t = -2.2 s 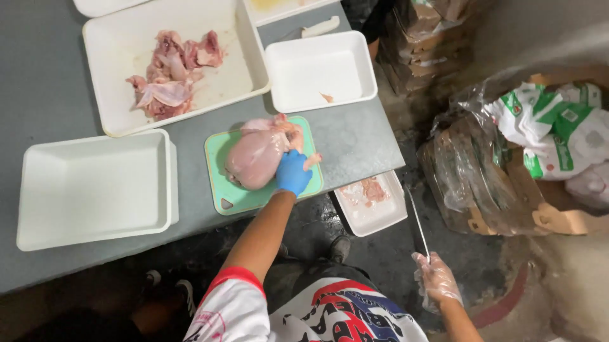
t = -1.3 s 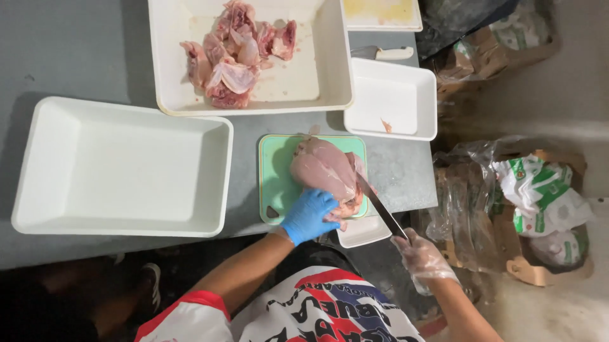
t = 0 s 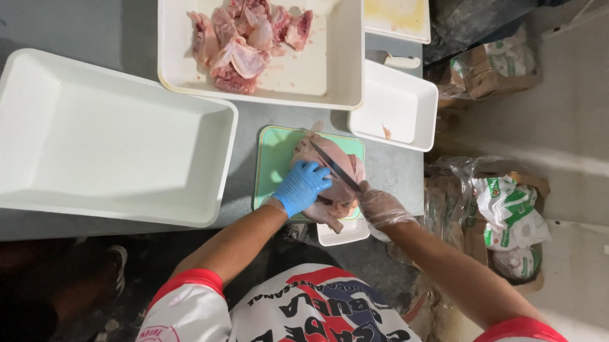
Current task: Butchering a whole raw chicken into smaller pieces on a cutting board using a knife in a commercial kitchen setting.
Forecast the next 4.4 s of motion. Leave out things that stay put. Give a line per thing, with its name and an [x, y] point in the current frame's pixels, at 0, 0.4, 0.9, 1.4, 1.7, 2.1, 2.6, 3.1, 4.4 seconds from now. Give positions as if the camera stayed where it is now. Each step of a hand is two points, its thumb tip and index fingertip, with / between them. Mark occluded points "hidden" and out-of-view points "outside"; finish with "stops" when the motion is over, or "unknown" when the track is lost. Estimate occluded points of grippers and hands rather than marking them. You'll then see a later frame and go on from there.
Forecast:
long kitchen knife: [344, 175] [358, 198] [367, 208] [361, 202] [359, 205] [359, 217] [327, 173] [337, 180] [350, 184]
left hand: [315, 186]/[325, 185] [314, 186]/[318, 186] [312, 183]/[321, 176] [311, 191]/[324, 187] [315, 188]/[322, 189] [311, 186]/[317, 186] [304, 184]/[318, 185] [305, 197]/[316, 187] [302, 200]/[310, 197]
right hand: [365, 199]/[365, 195] [406, 238]/[390, 222] [407, 239]/[397, 228] [410, 237]/[395, 228] [404, 238]/[388, 224] [401, 251]/[387, 242] [344, 187]/[346, 186] [368, 206]/[357, 188] [374, 206]/[381, 208]

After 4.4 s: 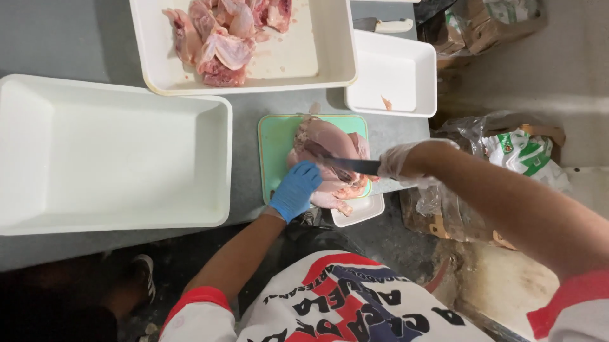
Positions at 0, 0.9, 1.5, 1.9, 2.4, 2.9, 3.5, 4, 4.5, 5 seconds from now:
long kitchen knife: [356, 165] [373, 203] [362, 209] [359, 202] [339, 174] [344, 185] [355, 182] [366, 190] [325, 194] [324, 212]
whole raw chicken: [330, 161] [330, 160] [329, 164] [331, 161] [331, 168] [330, 166] [329, 167] [342, 167] stops
boneless chicken breast piece: hidden hidden hidden [301, 168] [291, 168] [279, 168] [266, 179] [263, 182] [293, 182] [282, 191]
left hand: [311, 189]/[318, 185] [316, 196]/[323, 187] [314, 198]/[321, 195] [307, 197]/[311, 196] [297, 195]/[293, 195] [267, 186]/[266, 183] [295, 172]/[290, 165] [298, 181]/[299, 171] [295, 196]/[293, 173] [290, 192]/[283, 171]
right hand: [383, 184]/[391, 185] [414, 241]/[404, 231] [402, 229]/[390, 222] [390, 226]/[378, 219] [368, 203]/[362, 203] [369, 202]/[369, 204] [383, 199]/[376, 194] [381, 207]/[381, 201] [337, 222]/[334, 215] [343, 246]/[337, 233]

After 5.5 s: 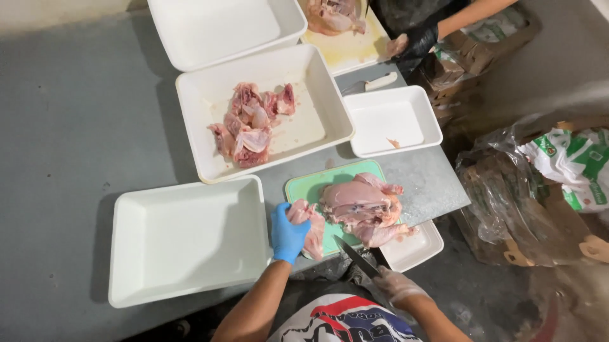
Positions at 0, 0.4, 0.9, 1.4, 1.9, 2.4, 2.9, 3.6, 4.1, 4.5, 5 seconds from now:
long kitchen knife: [361, 261] [381, 252] [417, 220] [387, 219] [397, 221] [391, 225] [352, 193] [351, 196] [349, 199] [362, 187] [380, 226]
whole raw chicken: [362, 207] [362, 207] [367, 201] [351, 186] [359, 187] [345, 207] [333, 217] [334, 216] [327, 219] [329, 216] [342, 205]
boneless chicken breast piece: [306, 226] [307, 118] [309, 124] stops
left hand: [305, 218]/[292, 206] [316, 135]/[312, 118] [366, 200]/[355, 191] [363, 205]/[342, 199] [354, 193]/[340, 199] [329, 195]/[320, 194] [312, 201]/[308, 206] [319, 213]/[310, 200] [305, 202]/[296, 203] [309, 203]/[303, 205] [334, 206]/[320, 208]
right hand: [383, 287]/[375, 280] [391, 280]/[393, 273] [435, 245]/[433, 233] [419, 243]/[404, 234] [421, 243]/[410, 233] [416, 257]/[407, 244] [367, 225]/[363, 218] [367, 220]/[362, 215] [368, 223]/[364, 217] [375, 195]/[377, 200] [394, 248]/[397, 245]

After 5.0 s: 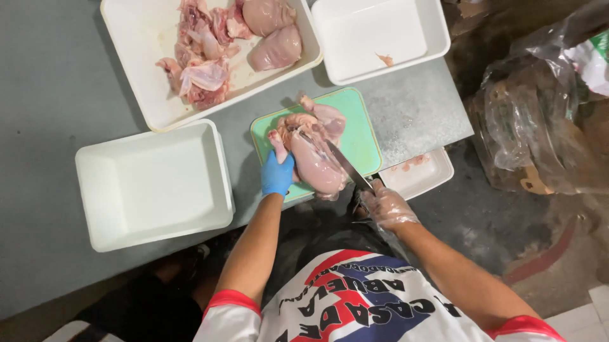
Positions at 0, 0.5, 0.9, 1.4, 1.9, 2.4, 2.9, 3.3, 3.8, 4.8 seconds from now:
long kitchen knife: [352, 172] [347, 173] [329, 161] [356, 194] [360, 203] [351, 209] [323, 149] [324, 155] [356, 205] [364, 209]
left hand: [296, 153]/[285, 155] [314, 182]/[327, 167] [315, 183]/[323, 174] [315, 186]/[322, 178] [316, 187]/[324, 183] [314, 188]/[325, 183] [319, 183]/[325, 178] [314, 185]/[321, 183] [308, 189]/[323, 171] [293, 170]/[298, 169]
right hand: [364, 196]/[370, 191] [349, 194]/[367, 206] [349, 178]/[358, 183] [383, 224]/[380, 217] [379, 232]/[378, 224] [362, 238]/[366, 226] [343, 167]/[331, 158] [349, 182]/[362, 167] [370, 227]/[373, 219] [373, 235]/[379, 228]

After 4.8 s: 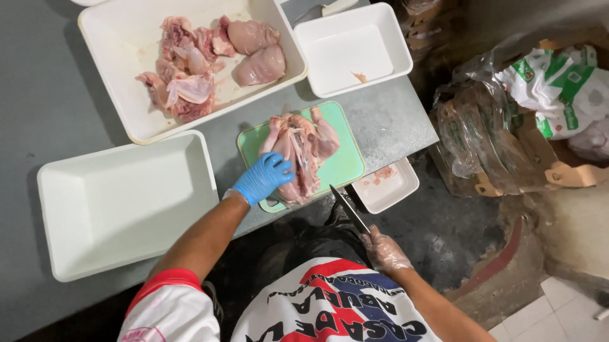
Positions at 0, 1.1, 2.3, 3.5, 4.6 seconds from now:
long kitchen knife: [352, 213] [354, 172] [328, 191] [323, 197] [313, 192]
whole raw chicken: [298, 154] [311, 148] [314, 153] [312, 152] [310, 142]
small chunk of chicken meat: hidden hidden hidden [277, 193] [290, 179]
left hand: [283, 178]/[288, 177] [302, 170]/[296, 163] [287, 191]/[285, 187] [272, 205]/[271, 203] [289, 188]/[291, 187]
right hand: [363, 237]/[367, 231] [363, 180]/[378, 195] [340, 206]/[347, 204] [342, 212]/[348, 208] [336, 220]/[334, 214]

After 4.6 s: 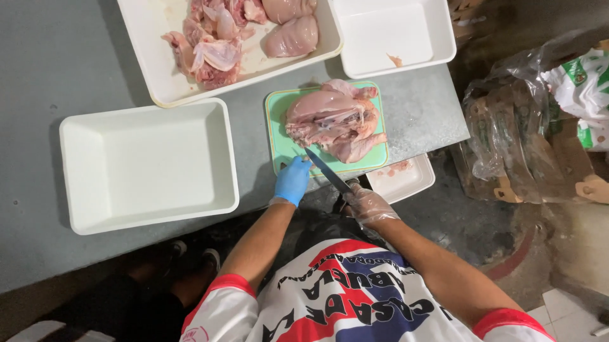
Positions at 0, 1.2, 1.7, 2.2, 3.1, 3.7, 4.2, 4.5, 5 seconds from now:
long kitchen knife: [331, 175] [319, 172] [317, 170] [324, 173] [343, 181] [331, 176] [313, 173] [314, 178] [342, 179]
small chunk of chicken meat: [305, 159] [304, 168] [295, 164] [373, 68] [387, 90] stops
left hand: [306, 168]/[308, 167] [308, 167]/[303, 168] [303, 166]/[298, 168] [344, 81]/[355, 47] [290, 164]/[289, 155] [299, 158]/[295, 158] [295, 161]/[295, 162] [294, 160]/[293, 162] [275, 140]/[274, 140]
right hand: [351, 206]/[349, 200] [323, 189]/[328, 185] [328, 184]/[338, 183] [333, 183]/[338, 185] [357, 200]/[358, 202] [351, 206]/[351, 201] [335, 200]/[330, 182] [330, 203]/[326, 182] [357, 206]/[358, 200]

